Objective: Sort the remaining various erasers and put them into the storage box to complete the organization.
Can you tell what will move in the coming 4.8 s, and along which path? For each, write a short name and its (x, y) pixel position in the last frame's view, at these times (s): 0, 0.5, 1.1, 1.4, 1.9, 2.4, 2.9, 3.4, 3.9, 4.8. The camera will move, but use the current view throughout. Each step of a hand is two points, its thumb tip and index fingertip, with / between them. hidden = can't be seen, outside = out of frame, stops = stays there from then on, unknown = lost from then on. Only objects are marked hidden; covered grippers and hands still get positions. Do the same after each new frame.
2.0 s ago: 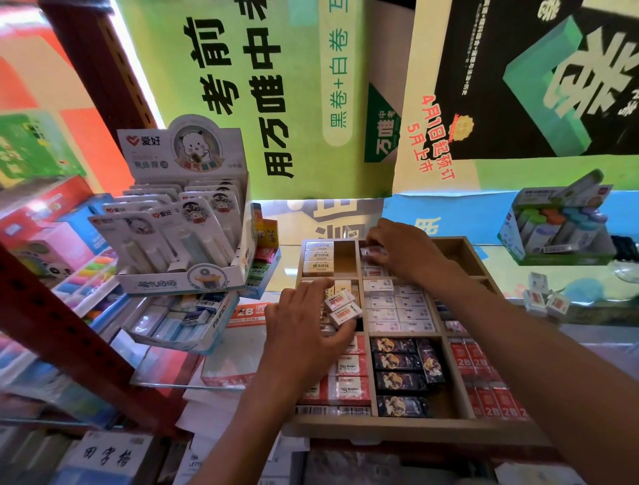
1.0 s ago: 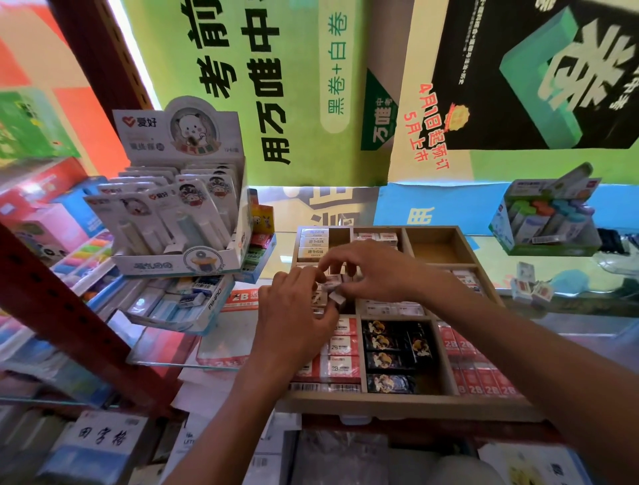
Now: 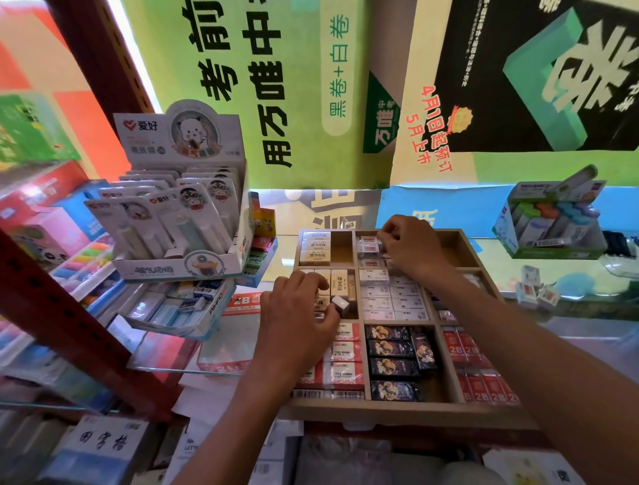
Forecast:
small white eraser with red label: (340, 303) (336, 298) (340, 297) (393, 245) stops
left hand: (335, 299)/(327, 282) (322, 294)/(325, 283) (335, 291)/(330, 290) (331, 293)/(329, 283) (332, 293)/(328, 284) (332, 293)/(329, 284) (335, 295)/(331, 290) (562, 329)/(540, 303) (551, 357)/(538, 343) (579, 300)/(547, 265)
right hand: (379, 231)/(380, 234) (333, 296)/(333, 288) (341, 281)/(329, 280) (405, 228)/(395, 230) (386, 247)/(397, 240) (391, 245)/(388, 245) (476, 251)/(469, 255) outside outside (638, 289)/outside

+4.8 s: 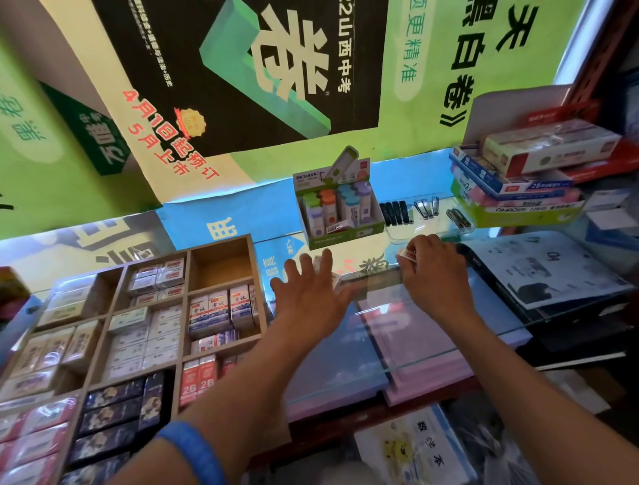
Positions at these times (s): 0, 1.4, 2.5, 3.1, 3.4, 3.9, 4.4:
small white eraser in printed sleeve: (406, 257) (152, 283) (157, 284) (136, 305) (120, 340) (123, 342) (122, 334)
small white eraser with red label: (335, 283) (4, 371) outside (0, 371) (2, 371) (5, 371) (10, 370)
small white eraser with red label: hidden outside outside outside (3, 347) (6, 346) (11, 345)
left hand: (349, 281)/(326, 252) outside/(14, 323) outside/(6, 320) outside/(7, 321) outside/(11, 322) outside/(12, 324) outside/(15, 323)
right hand: (402, 255)/(413, 253) (149, 295)/(143, 288) (155, 294)/(150, 272) (135, 303)/(134, 290) (112, 329)/(122, 321) (107, 350)/(106, 328) (99, 344)/(115, 329)

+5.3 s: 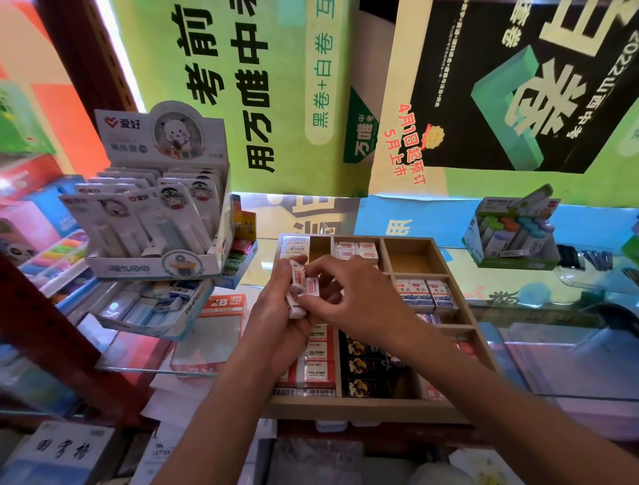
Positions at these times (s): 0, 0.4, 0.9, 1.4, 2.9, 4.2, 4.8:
small white eraser with red label: (312, 287) (338, 267) (344, 267) (376, 261) (368, 265) hidden (369, 261)
small white eraser with red label: (298, 275) (298, 275) (298, 275) (299, 275) (301, 275) (324, 254) (356, 240)
right hand: (295, 297)/(305, 276) (339, 267)/(336, 244) (342, 281)/(347, 265) (375, 266)/(374, 248) (366, 261)/(371, 269) (318, 268)/(320, 240) (363, 245)/(357, 225)

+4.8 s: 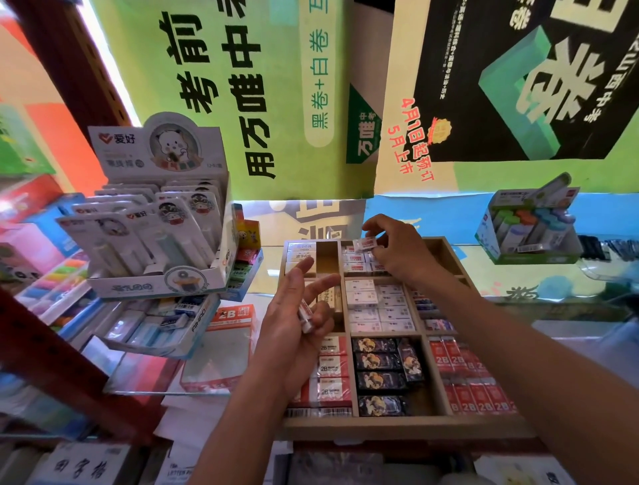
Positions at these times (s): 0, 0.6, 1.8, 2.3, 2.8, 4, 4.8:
small white eraser with red label: (306, 317) (306, 316) (375, 258) (347, 283) (322, 287) (379, 244) (377, 245)
left hand: (303, 269)/(318, 262) (301, 269)/(318, 263) (278, 270)/(306, 262) (326, 287)/(334, 270) (331, 295)/(331, 275) (337, 296)/(341, 268) (355, 324)/(373, 320)
right hand: (371, 248)/(364, 228) (353, 245)/(351, 240) (376, 267)/(379, 248) (350, 284)/(340, 255) (335, 304)/(318, 275) (381, 245)/(380, 236) (491, 349)/(483, 324)

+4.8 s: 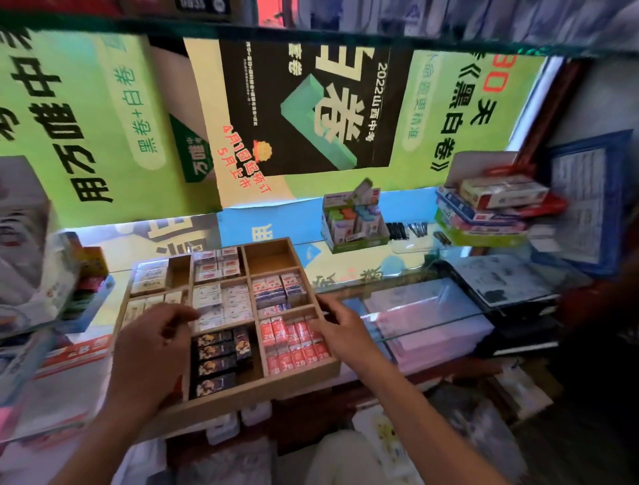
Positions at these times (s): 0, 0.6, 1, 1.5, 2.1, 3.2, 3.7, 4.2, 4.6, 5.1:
red and white eraser with barcode: (357, 236) (357, 236) (357, 236) (357, 236) (354, 229) (240, 281) (250, 297) (264, 328) (189, 379) (150, 399)
left hand: (186, 324)/(201, 316) (167, 353)/(162, 347) (175, 359)/(174, 341) (168, 370)/(170, 341) (171, 369)/(171, 334) (167, 370)/(173, 329) (133, 355)/(136, 326) (121, 378)/(130, 347) (114, 407)/(119, 376) (101, 407)/(116, 373)
right hand: (309, 319)/(304, 301) (304, 324)/(303, 295) (294, 321)/(292, 292) (350, 250)/(341, 225) (358, 247)/(347, 231) (245, 289)/(242, 280) (256, 311)/(254, 294) (277, 334)/(269, 321) (203, 384)/(199, 367) (160, 392)/(151, 382)

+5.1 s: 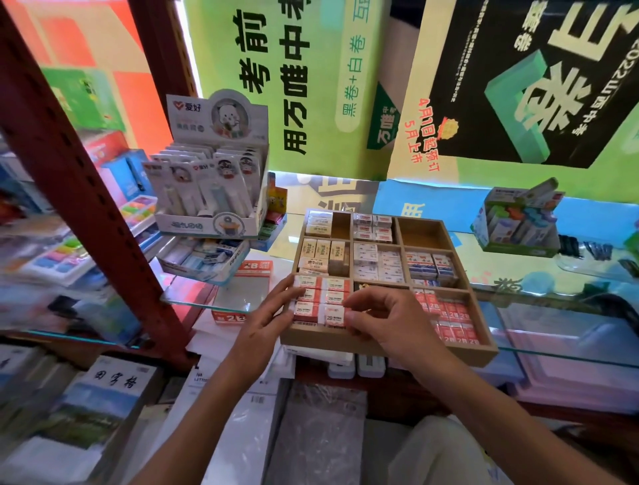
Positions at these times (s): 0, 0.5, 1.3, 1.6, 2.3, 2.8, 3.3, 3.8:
red and white eraser with barcode: (334, 316) (316, 318) (302, 320) (308, 316) stops
left hand: (291, 309)/(306, 288) (290, 308)/(306, 286) (288, 304)/(307, 287) (298, 309)/(305, 290) (288, 313)/(295, 307) (288, 313)/(294, 308) (292, 324)/(296, 315) (290, 342)/(278, 298)
right hand: (345, 314)/(341, 303) (327, 318)/(323, 311) (314, 319)/(304, 306) (338, 323)/(331, 302) (364, 329)/(355, 320) (357, 335)/(351, 330) (358, 340)/(350, 332) (391, 334)/(385, 316)

